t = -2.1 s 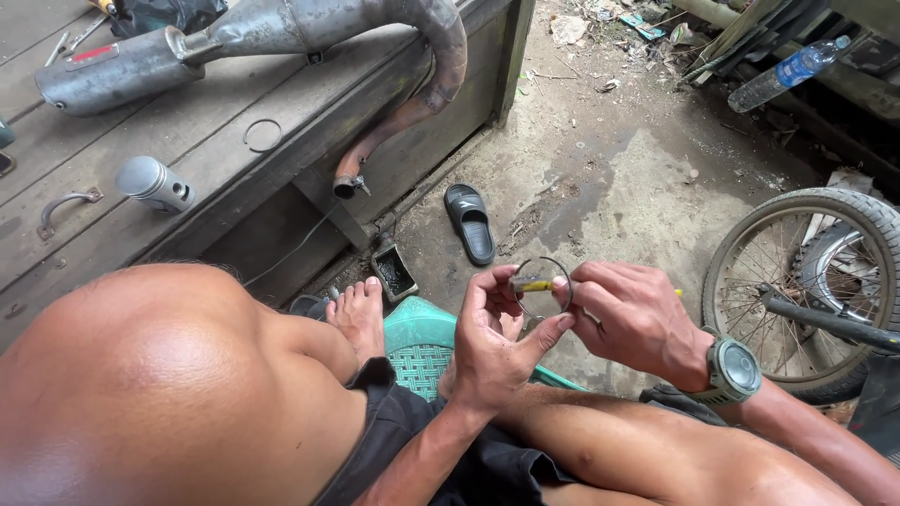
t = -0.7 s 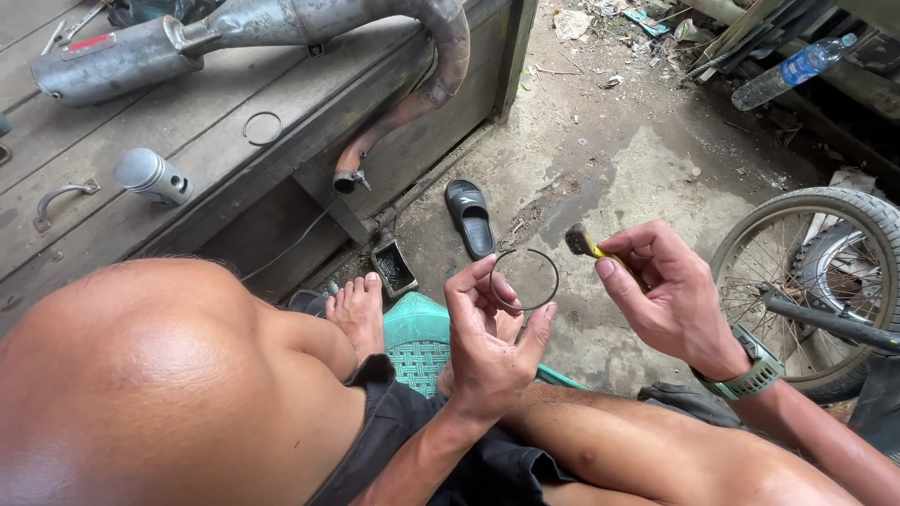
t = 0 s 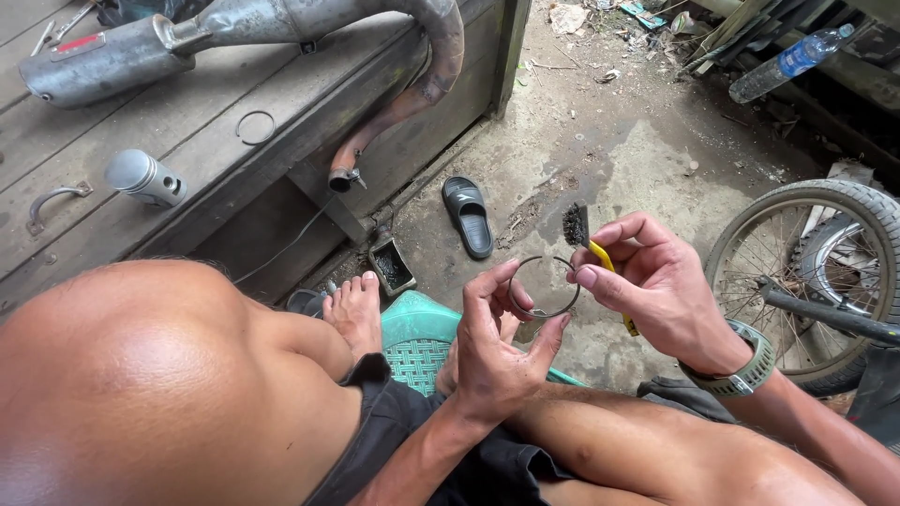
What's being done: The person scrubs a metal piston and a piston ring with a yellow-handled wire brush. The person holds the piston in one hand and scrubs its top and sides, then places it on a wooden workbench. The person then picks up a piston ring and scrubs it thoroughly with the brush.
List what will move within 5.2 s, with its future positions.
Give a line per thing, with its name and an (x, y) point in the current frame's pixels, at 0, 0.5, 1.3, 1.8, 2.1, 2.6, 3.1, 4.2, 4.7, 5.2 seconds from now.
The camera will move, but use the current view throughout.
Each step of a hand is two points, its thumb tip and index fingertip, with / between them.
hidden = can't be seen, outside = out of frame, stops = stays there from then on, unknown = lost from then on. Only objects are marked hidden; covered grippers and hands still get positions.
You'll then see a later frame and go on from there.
yellow-handled wire brush: (598, 253) (600, 250) (576, 268) (560, 272) (557, 267) (541, 282) (551, 265) (549, 266) (543, 268) (467, 171)
thin metal piston ring: (544, 287) (554, 284) (553, 292) (546, 291) (545, 290) (541, 287) (543, 287) (541, 286) (542, 282) (473, 189)
left hand: (563, 325)/(514, 263) (515, 291)/(540, 305) (515, 303)/(533, 271) (517, 304)/(537, 254) (513, 300)/(529, 258) (512, 298)/(520, 256) (509, 296)/(521, 255) (510, 297)/(520, 254) (510, 289)/(520, 247) (461, 203)/(458, 152)
right hand: (594, 278)/(599, 242) (592, 275)/(601, 243) (603, 287)/(598, 272) (587, 290)/(579, 274) (581, 286)/(577, 273) (571, 292)/(566, 281) (574, 285)/(570, 272) (573, 283)/(571, 273) (573, 281)/(568, 268) (505, 177)/(509, 173)

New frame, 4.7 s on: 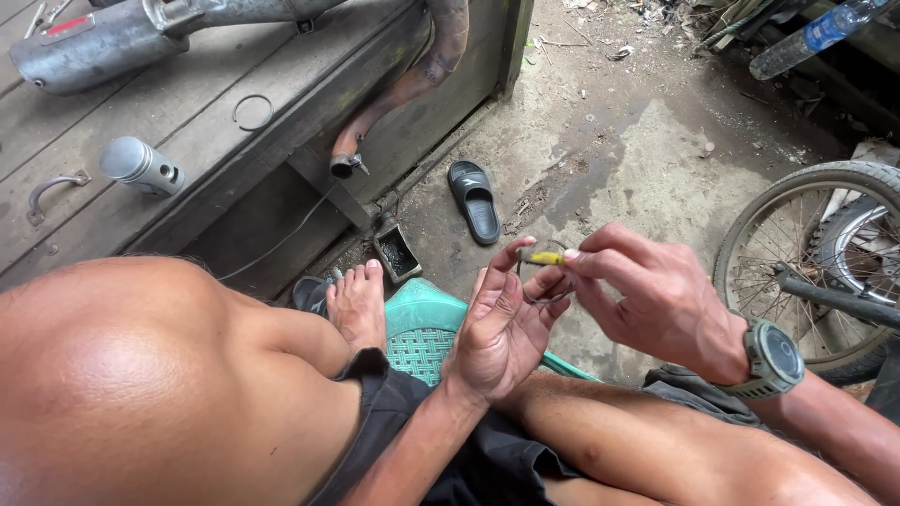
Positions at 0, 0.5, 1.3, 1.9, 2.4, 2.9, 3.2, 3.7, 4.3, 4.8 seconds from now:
yellow-handled wire brush: (547, 259) (468, 158) (518, 211) (530, 204) (518, 215) (517, 220) (527, 212) (517, 221) (536, 207) (529, 214)
thin metal piston ring: (546, 273) (475, 177) (521, 220) (522, 223) stops
left hand: (513, 281)/(523, 237) (462, 193)/(458, 139) (485, 218)/(505, 183) (487, 224)/(503, 192) (486, 224)/(503, 193) (485, 227)/(502, 194) (488, 227)/(503, 195) stops
right hand: (578, 271)/(573, 258) (507, 164)/(512, 160) (547, 219)/(549, 226) (554, 214)/(558, 222) (548, 224)/(551, 233) (545, 225)/(547, 237) (553, 218)/(556, 230) (546, 227)/(547, 237) (561, 216)/(562, 224) (557, 222)/(560, 230)

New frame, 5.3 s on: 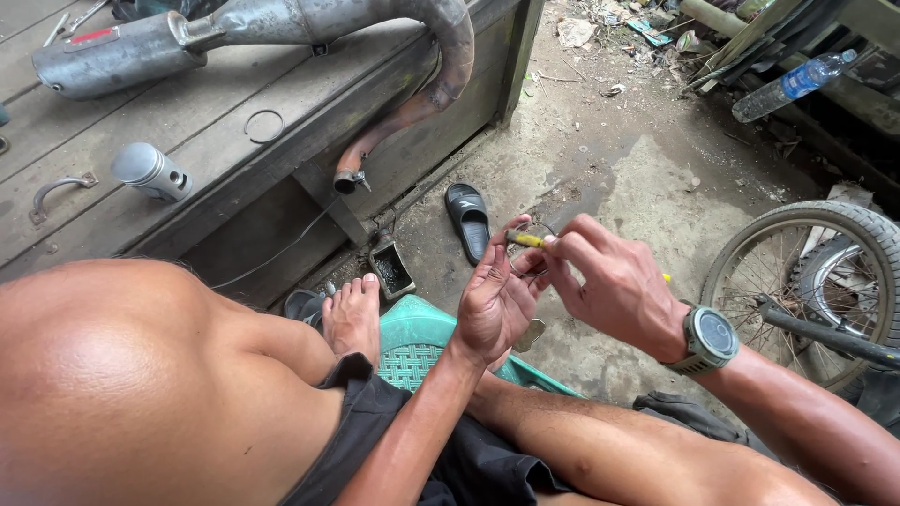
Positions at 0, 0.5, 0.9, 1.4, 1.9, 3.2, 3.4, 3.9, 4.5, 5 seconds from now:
yellow-handled wire brush: (532, 240) (544, 229) (545, 230) (539, 237) (532, 245) (544, 235) (533, 244) (542, 235) (538, 240) (549, 236)

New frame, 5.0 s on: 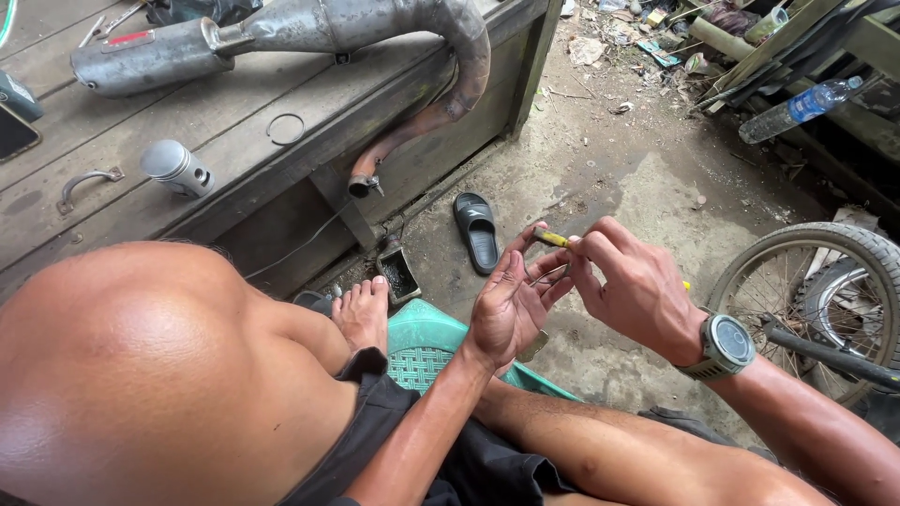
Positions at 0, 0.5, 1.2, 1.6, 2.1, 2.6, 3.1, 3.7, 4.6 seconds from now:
yellow-handled wire brush: (557, 240) (545, 249) (533, 174) (493, 151) (460, 161) (480, 172) (497, 162) (494, 164) (477, 186)
thin metal piston ring: (547, 260) (545, 258) (537, 182) (498, 167) (467, 175) (484, 189) (491, 193) stops
left hand: (514, 253)/(537, 219) (514, 253)/(538, 222) (510, 183)/(530, 142) (470, 171)/(489, 125) (428, 178)/(457, 136) (446, 188)/(481, 151) (452, 196)/(484, 155) (456, 196)/(487, 155) (456, 198)/(493, 161)
right hand: (578, 251)/(582, 259) (574, 258)/(576, 268) (557, 186)/(569, 181) (513, 164)/(525, 150) (470, 185)/(475, 166) (494, 195)/(503, 181) (510, 186)/(514, 172) (511, 182)/(514, 187) (501, 198)/(507, 206)

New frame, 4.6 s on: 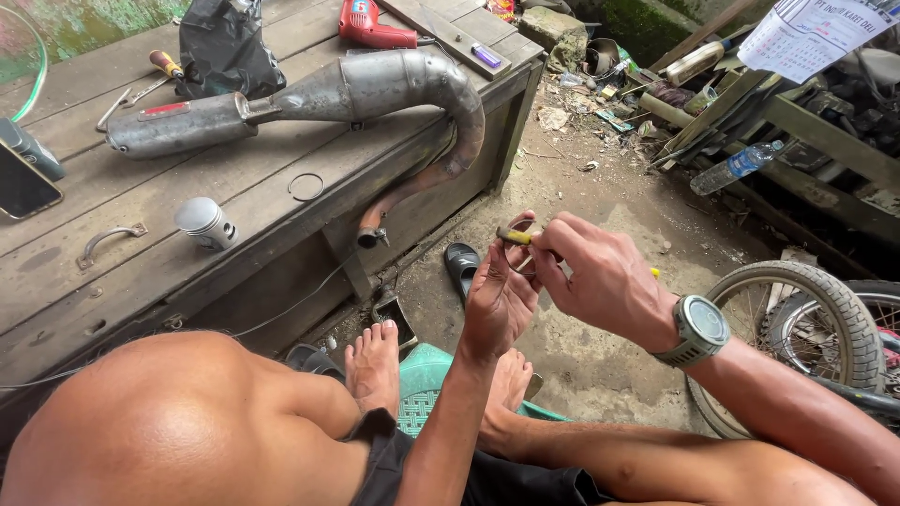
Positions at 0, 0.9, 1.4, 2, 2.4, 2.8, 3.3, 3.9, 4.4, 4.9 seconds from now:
yellow-handled wire brush: (522, 238) (535, 225) (520, 245) (515, 274) (516, 268) (527, 253) (507, 277) (502, 278) (511, 264) (505, 272)
thin metal piston ring: (526, 249) (522, 252) (521, 251) (517, 294) (515, 294) (514, 288) stops
left hand: (495, 247)/(526, 214) (482, 244)/(522, 214) (486, 249)/(525, 218) (488, 291)/(517, 258) (484, 290)/(509, 257) (475, 284)/(500, 253) (483, 289)/(504, 251) (483, 289)/(506, 253) (479, 288)/(506, 253) (474, 285)/(508, 253)
right hand: (543, 248)/(549, 255) (548, 240)/(554, 245) (540, 255)/(547, 261) (534, 286)/(541, 292) (533, 279)/(532, 279) (536, 270)/(542, 253) (528, 290)/(528, 284) (524, 284)/(527, 288) stops

